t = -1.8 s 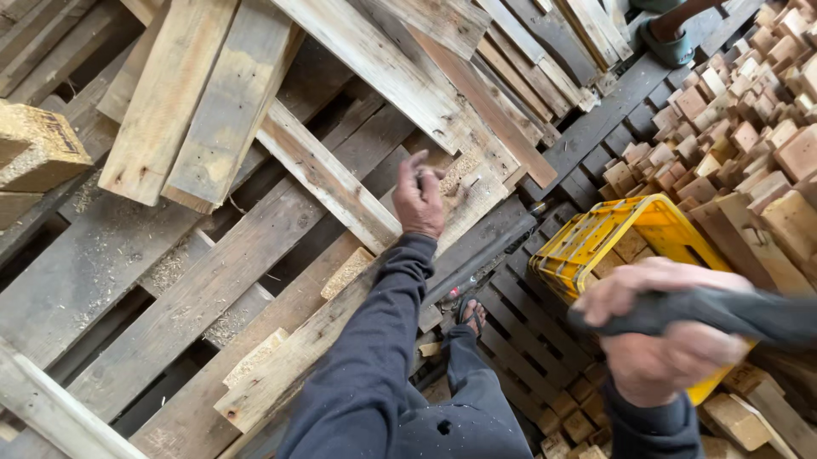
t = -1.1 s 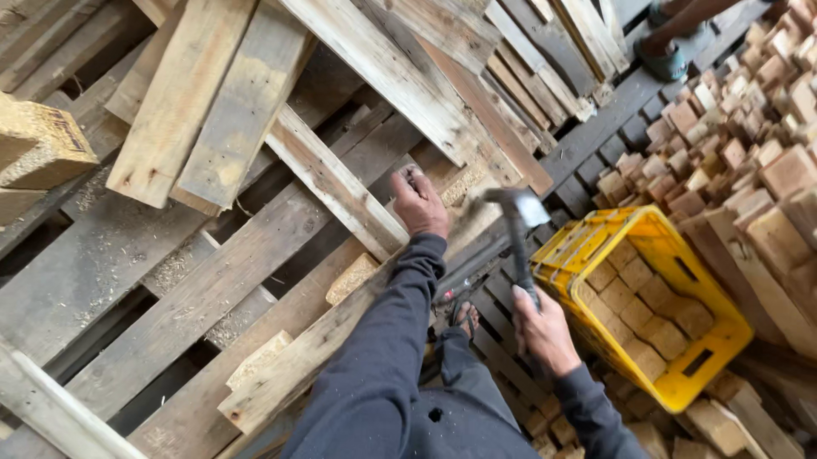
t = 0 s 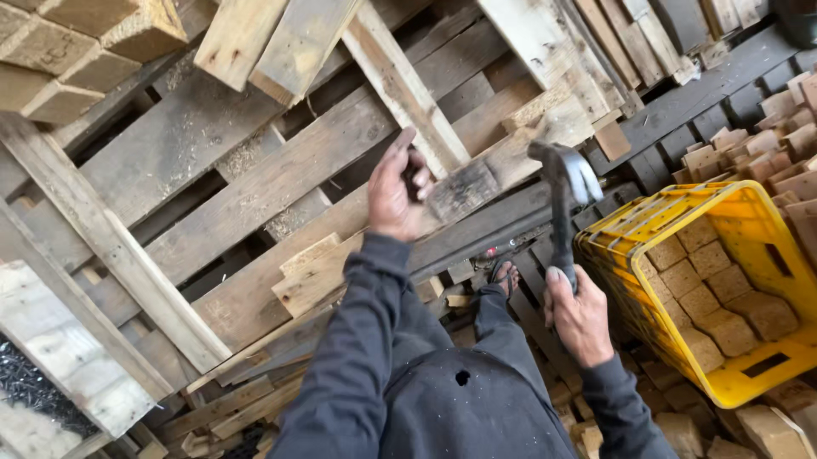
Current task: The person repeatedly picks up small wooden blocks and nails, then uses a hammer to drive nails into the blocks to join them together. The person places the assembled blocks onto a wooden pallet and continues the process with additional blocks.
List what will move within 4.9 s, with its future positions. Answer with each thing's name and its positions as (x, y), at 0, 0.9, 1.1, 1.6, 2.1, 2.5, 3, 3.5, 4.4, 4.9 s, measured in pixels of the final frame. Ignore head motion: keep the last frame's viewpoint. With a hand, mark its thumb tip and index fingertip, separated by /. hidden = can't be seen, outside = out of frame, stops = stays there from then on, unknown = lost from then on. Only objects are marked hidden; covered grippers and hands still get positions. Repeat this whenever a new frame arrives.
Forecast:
claw hammer with black grip: (562, 229) (494, 292) (497, 314) (483, 314) (481, 303) (478, 306) (472, 295) (475, 274) (514, 298) (520, 288)
handful of nails: (412, 179) hidden hidden hidden hidden hidden (333, 288) (409, 246) hidden hidden
left hand: (399, 152)/(409, 130) (404, 190)/(400, 187) (408, 192)/(407, 184) (371, 191)/(364, 179) (320, 322)/(281, 270) (332, 302)/(297, 265) (331, 271)/(339, 261) (407, 223)/(412, 226) (455, 216)/(454, 204) (439, 236)/(404, 188)
right hand: (551, 273)/(552, 289) (479, 328)/(472, 341) (484, 351)/(479, 364) (469, 353)/(465, 357) (472, 340)/(470, 348) (467, 342)/(466, 348) (461, 331)/(459, 339) (464, 308)/(463, 315) (489, 340)/(484, 327) (499, 336)/(492, 335)

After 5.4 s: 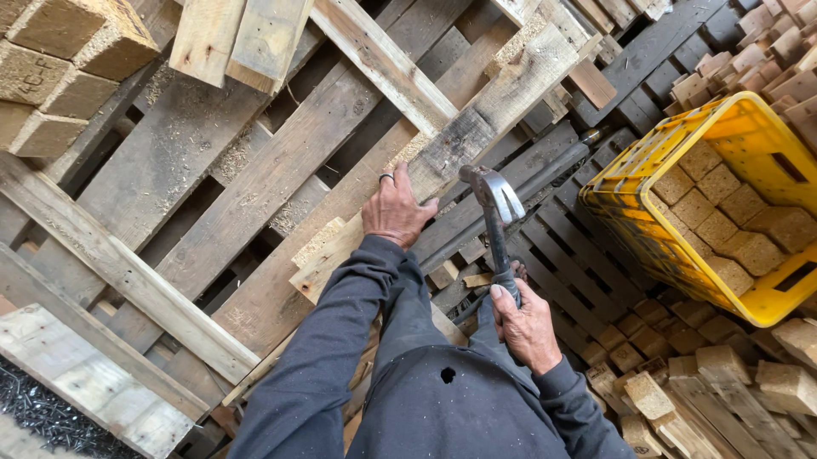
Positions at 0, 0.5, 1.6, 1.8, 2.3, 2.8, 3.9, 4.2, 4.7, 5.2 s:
claw hammer with black grip: (498, 242) (514, 225) (536, 206) (802, 171) (523, 190) (497, 213) (478, 235) (488, 223) (509, 225) (658, 280)
handful of nails: hidden hidden hidden (387, 174) (392, 188) (396, 203) (373, 208) hidden hidden hidden
left hand: (438, 201)/(399, 161) (445, 193)/(405, 158) (396, 165)/(393, 157) (396, 169)/(389, 165) (372, 154)/(376, 142) (378, 172)/(388, 166) (371, 176)/(380, 176) (401, 171)/(403, 165) (422, 175)/(419, 164) (356, 146)/(352, 130)
right hand: (493, 289)/(493, 296) (510, 272)/(502, 275) (535, 240)/(531, 258) outside/(790, 201) (512, 254)/(516, 250) (492, 261)/(491, 273) (474, 266)/(478, 275) (484, 273)/(486, 279) (499, 277)/(496, 278) (637, 322)/(560, 269)

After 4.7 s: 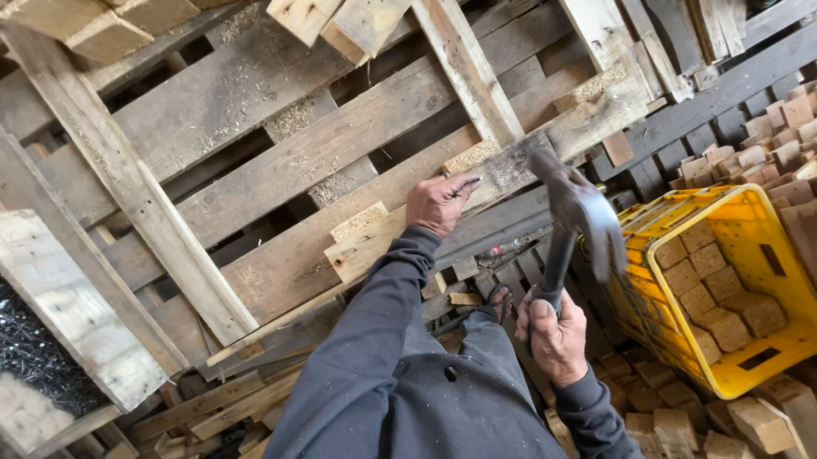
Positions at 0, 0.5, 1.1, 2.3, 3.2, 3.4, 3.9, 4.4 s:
claw hammer with black grip: (559, 252) (773, 324) (751, 318) (537, 230) (428, 126) stops
stained wooden plank with blocks nailed to it: (498, 172) (498, 172) (498, 172) (498, 172) (498, 172) (484, 164) (477, 165) (475, 169)
left hand: (478, 187)/(477, 176) (425, 144)/(425, 129) (413, 138)/(413, 130) (409, 130)/(411, 144) (344, 246)/(343, 245) (341, 239)/(343, 243) (335, 239)/(328, 238) (354, 256)/(318, 231)
right hand: (536, 299)/(528, 300) (724, 360)/(638, 300) (673, 335)/(600, 278) (530, 273)/(528, 290) (429, 277)/(422, 256) (415, 247)/(430, 219) (373, 246)/(354, 199) (372, 252)/(355, 202)

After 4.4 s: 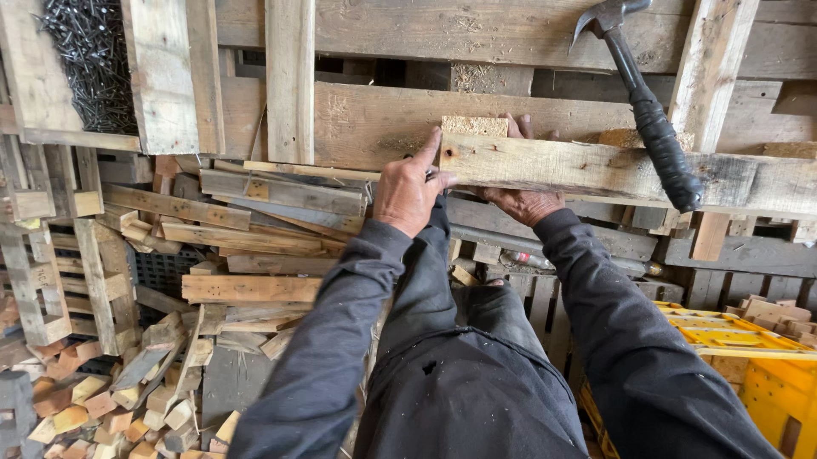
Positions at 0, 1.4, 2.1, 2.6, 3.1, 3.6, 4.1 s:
claw hammer with black grip: (642, 99) (636, 89) (563, 231) (546, 237) (570, 242) (750, 251) (786, 186)
stained wooden plank with blocks nailed to it: (654, 176) (675, 175) stops
left hand: (457, 180)/(441, 132) (419, 162)/(434, 161) (449, 152)/(457, 162) (499, 149)/(500, 140) (505, 161)/(506, 149) (485, 125)/(488, 113) (429, 86)/(431, 96)
right hand: (468, 190)/(486, 130) (632, 169)/(682, 137) (535, 297)/(540, 292) (530, 286)/(533, 288) (550, 298)/(545, 303) (720, 291)/(633, 291) (694, 273)/(650, 271)

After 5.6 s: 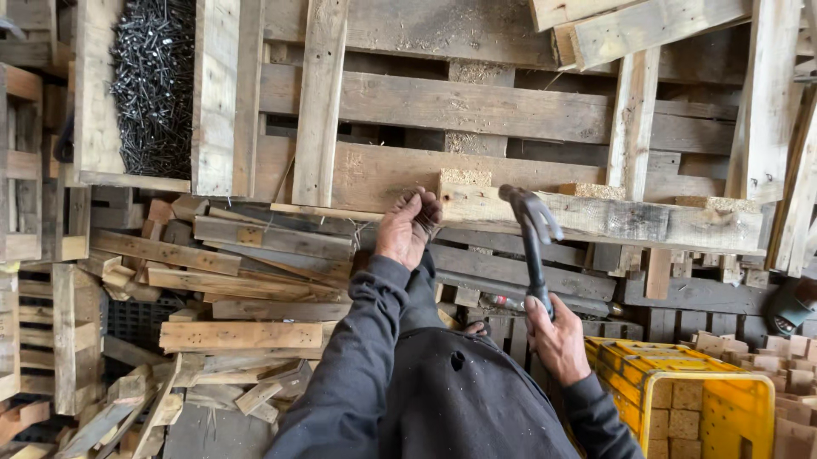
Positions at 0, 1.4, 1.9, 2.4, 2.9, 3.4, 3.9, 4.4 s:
claw hammer with black grip: (534, 258) (543, 251) (548, 238) (541, 239) (580, 221) (516, 258) (476, 137) (490, 132)
stained wooden plank with blocks nailed to it: (608, 219) (608, 219) (609, 217) (609, 212) (612, 213) (610, 218) (619, 238) (571, 234)
handful of nails: (423, 219) (442, 207) hidden hidden hidden hidden hidden hidden
left hand: (415, 191)/(423, 188) (459, 200)/(452, 178) (459, 231)/(445, 154) (457, 229)/(448, 151) (457, 219)/(450, 155) (454, 237)/(444, 162) (443, 266)/(431, 192) (496, 230)/(485, 212)
right hand: (531, 303)/(531, 314) (535, 287)/(529, 300) (541, 282)/(536, 291) (543, 287)/(544, 303) (567, 266)/(562, 279) (517, 293)/(521, 300) (497, 147)/(515, 130) (507, 293)/(503, 293)

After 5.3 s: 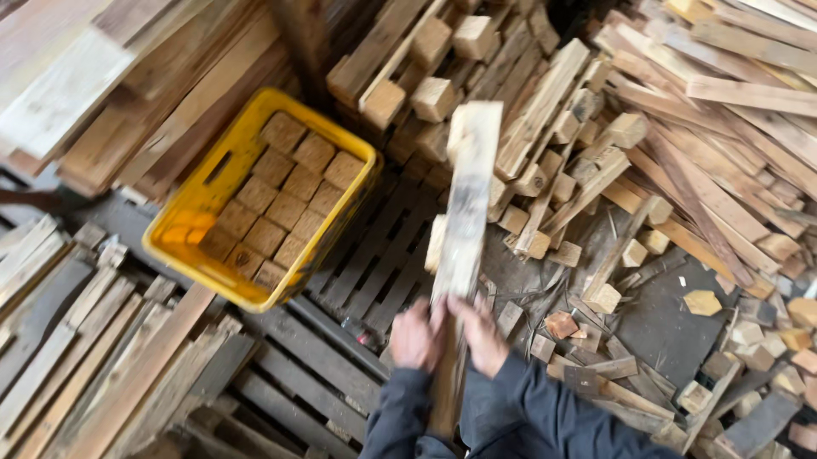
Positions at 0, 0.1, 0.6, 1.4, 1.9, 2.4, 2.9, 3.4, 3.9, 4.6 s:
stained wooden plank with blocks nailed to it: (466, 223) (505, 173) hidden hidden hidden hidden hidden hidden hidden hidden
left hand: (443, 300)/(431, 312) (457, 254)/(442, 263) (323, 412)/(331, 412) outside outside outside outside outside outside outside
right hand: (452, 296)/(442, 293) (484, 232)/(490, 230) (410, 227)/(404, 228) outside outside outside outside outside outside outside

